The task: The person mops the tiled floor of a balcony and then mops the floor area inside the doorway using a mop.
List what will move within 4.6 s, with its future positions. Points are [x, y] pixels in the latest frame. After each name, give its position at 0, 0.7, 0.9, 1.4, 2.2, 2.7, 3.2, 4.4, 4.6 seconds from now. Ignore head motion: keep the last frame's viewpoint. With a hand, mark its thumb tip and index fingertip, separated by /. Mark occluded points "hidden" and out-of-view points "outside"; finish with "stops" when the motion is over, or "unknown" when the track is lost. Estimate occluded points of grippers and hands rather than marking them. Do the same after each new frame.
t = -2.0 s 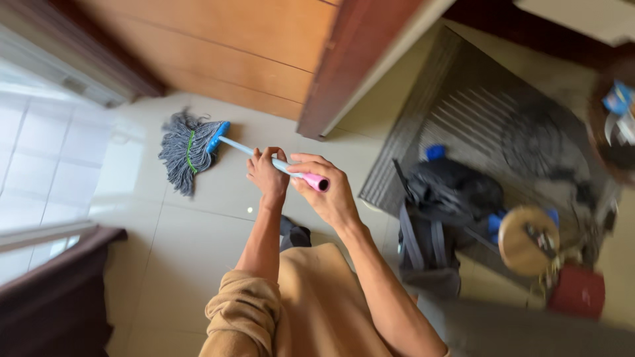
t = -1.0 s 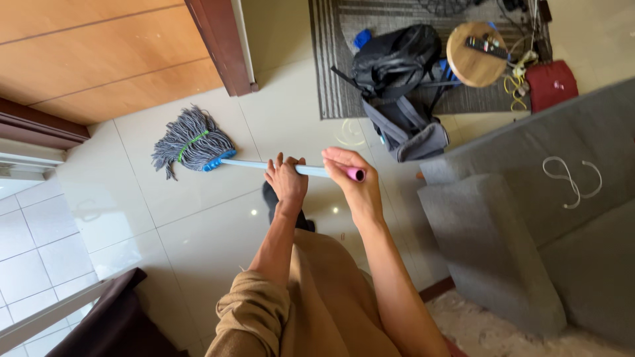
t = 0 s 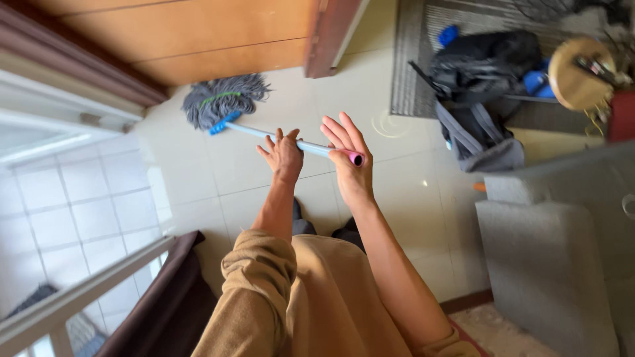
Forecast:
gray string mop with blue handle and pink tip: [232, 126] [268, 159] [272, 182] [286, 210] [192, 181] [230, 180] [388, 240] [315, 241] [294, 233]
left hand: [299, 143]/[297, 131] [333, 157]/[325, 149] [343, 165]/[331, 163] [339, 180]/[334, 184] [281, 170]/[272, 171] [311, 161]/[297, 162] [401, 185]/[393, 187] [356, 196]/[351, 196] [343, 186]/[335, 188]
right hand: [333, 151]/[342, 114] [349, 192]/[359, 144] [365, 204]/[373, 148] [376, 228]/[368, 186] [311, 252]/[288, 248] [353, 251]/[348, 225] [490, 256]/[471, 250] [437, 258]/[411, 268] [415, 246]/[392, 246]

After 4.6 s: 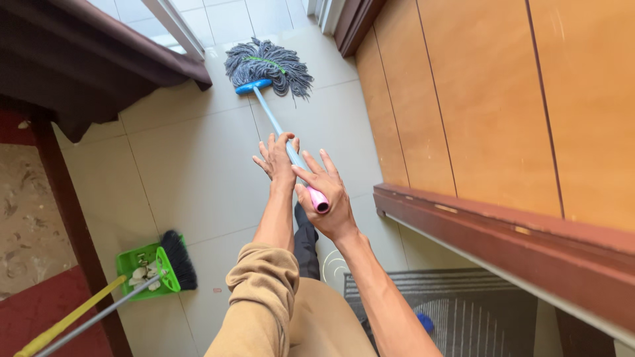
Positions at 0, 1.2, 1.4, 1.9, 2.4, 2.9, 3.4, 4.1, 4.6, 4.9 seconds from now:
gray string mop with blue handle and pink tip: [257, 92] [319, 194] [320, 204] [297, 164] [254, 100] [223, 38] [221, 27] [290, 183] [346, 180] [317, 153]
left hand: [299, 142]/[293, 137] [363, 199]/[350, 193] [371, 211]/[358, 203] [346, 181]/[343, 174] [314, 131]/[310, 125] [287, 91]/[281, 83] [292, 81]/[284, 86] [364, 189]/[359, 179] [411, 183]/[408, 171] [394, 158]/[403, 150]
right hand: [300, 190]/[294, 169] [383, 268]/[382, 252] [387, 271]/[385, 249] [362, 227]/[357, 201] [321, 164]/[315, 138] [281, 117]/[281, 93] [266, 105]/[275, 88] [405, 228]/[394, 202] [473, 175]/[490, 153] [449, 149]/[466, 109]

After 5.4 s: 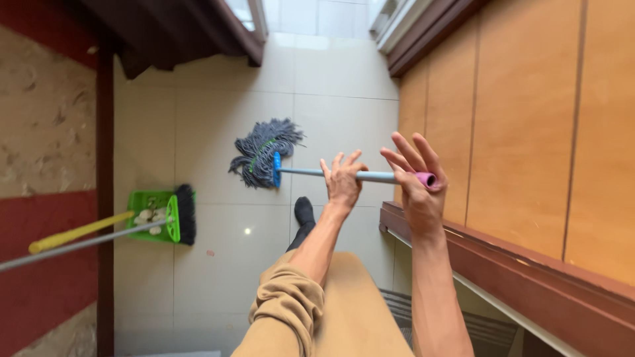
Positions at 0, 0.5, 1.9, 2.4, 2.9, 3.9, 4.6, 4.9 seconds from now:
gray string mop with blue handle and pink tip: [284, 170] [248, 159] [463, 139] [342, 97] [182, 71] [386, 119] [429, 179] [419, 124]
left hand: [358, 174]/[367, 171] [310, 146]/[312, 128] [473, 159]/[476, 150] [392, 118]/[402, 108] [260, 92]/[256, 77] [418, 130]/[413, 127] [446, 201]/[447, 196] [415, 164]/[416, 154]
right hand: [400, 174]/[416, 135] [321, 116]/[315, 76] [563, 203]/[607, 166] [488, 105]/[523, 58] [284, 26]/outside [480, 173]/[478, 158] [562, 256]/[585, 231] [482, 213]/[486, 192]

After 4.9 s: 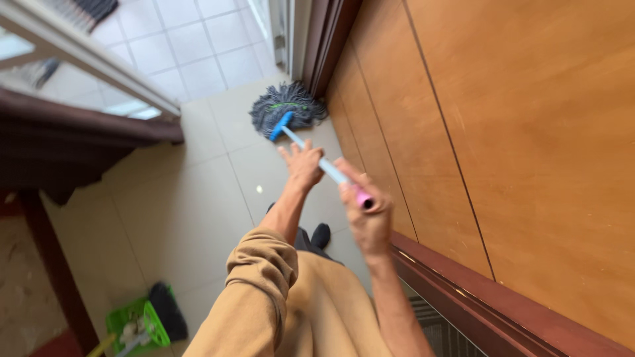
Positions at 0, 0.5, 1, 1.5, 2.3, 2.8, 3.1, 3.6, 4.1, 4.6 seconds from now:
gray string mop with blue handle and pink tip: [287, 130] [251, 91] [245, 172] [270, 236] [239, 196] [207, 152] [224, 157] [253, 193] [243, 196] [192, 163]
left hand: [322, 164]/[321, 156] [293, 148]/[287, 141] [303, 178]/[297, 176] [332, 222]/[325, 217] [288, 211]/[286, 196] [268, 169]/[261, 164] [287, 178]/[280, 175] [311, 191]/[307, 193] [307, 200]/[302, 199] [260, 182]/[256, 182]
right hand: [344, 187]/[342, 167] [271, 176]/[284, 159] [290, 205]/[298, 205] [329, 278]/[333, 252] [290, 258]/[286, 244] [251, 204]/[254, 184] [268, 223]/[274, 203] [307, 232]/[308, 216] [308, 236]/[305, 227] [242, 210]/[242, 202]

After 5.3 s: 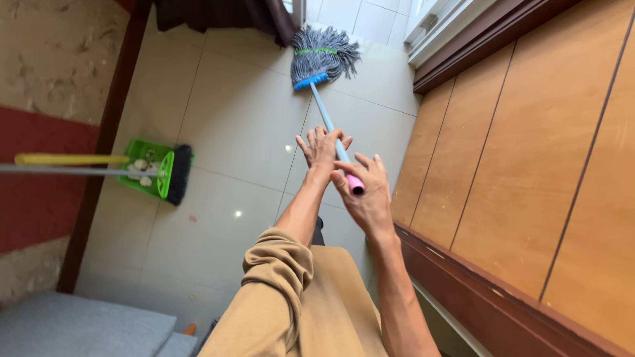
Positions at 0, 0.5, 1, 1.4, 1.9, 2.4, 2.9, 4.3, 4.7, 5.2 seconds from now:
gray string mop with blue handle and pink tip: [314, 87] [278, 159] [248, 133] [209, 51] [213, 38] [295, 122] [367, 205] [405, 121] [438, 78] [467, 32]
left hand: [350, 140]/[342, 139] [346, 180]/[338, 180] [316, 159]/[309, 157] [277, 97]/[272, 97] [283, 97]/[277, 100] [349, 171]/[341, 169] [380, 244]/[376, 236] [415, 178]/[408, 171] [426, 148]/[430, 135] [462, 100]/[455, 96]
right hand: [330, 174]/[338, 162] [349, 220]/[347, 207] [313, 199]/[310, 187] [261, 115]/[260, 105] [263, 117]/[264, 105] [329, 211]/[326, 195] [363, 283]/[365, 273] [428, 217]/[434, 202] [450, 173]/[456, 159] [479, 111]/[483, 96]

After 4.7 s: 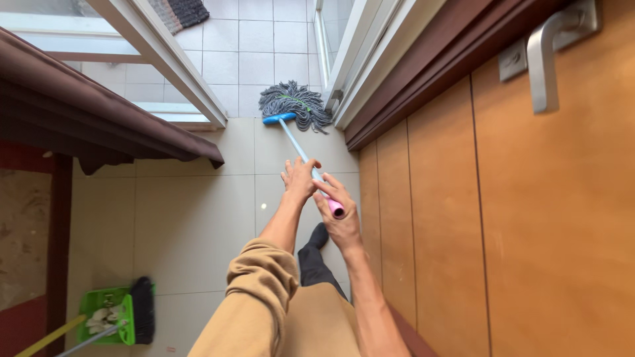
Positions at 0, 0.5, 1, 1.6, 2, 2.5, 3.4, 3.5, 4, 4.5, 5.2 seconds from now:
gray string mop with blue handle and pink tip: [283, 123] [284, 82] outside outside outside outside [256, 24] [254, 14] outside outside outside
left hand: [321, 179]/[319, 167] [324, 129]/[319, 128] [304, 63]/[300, 64] outside outside [289, 24]/[288, 14] [302, 88]/[302, 84] [303, 72]/[302, 70] outside outside outside
right hand: [315, 196]/[316, 182] [312, 136]/[309, 123] [288, 52]/[285, 40] outside outside outside [283, 70]/[284, 63] [282, 50]/[284, 41] outside outside outside

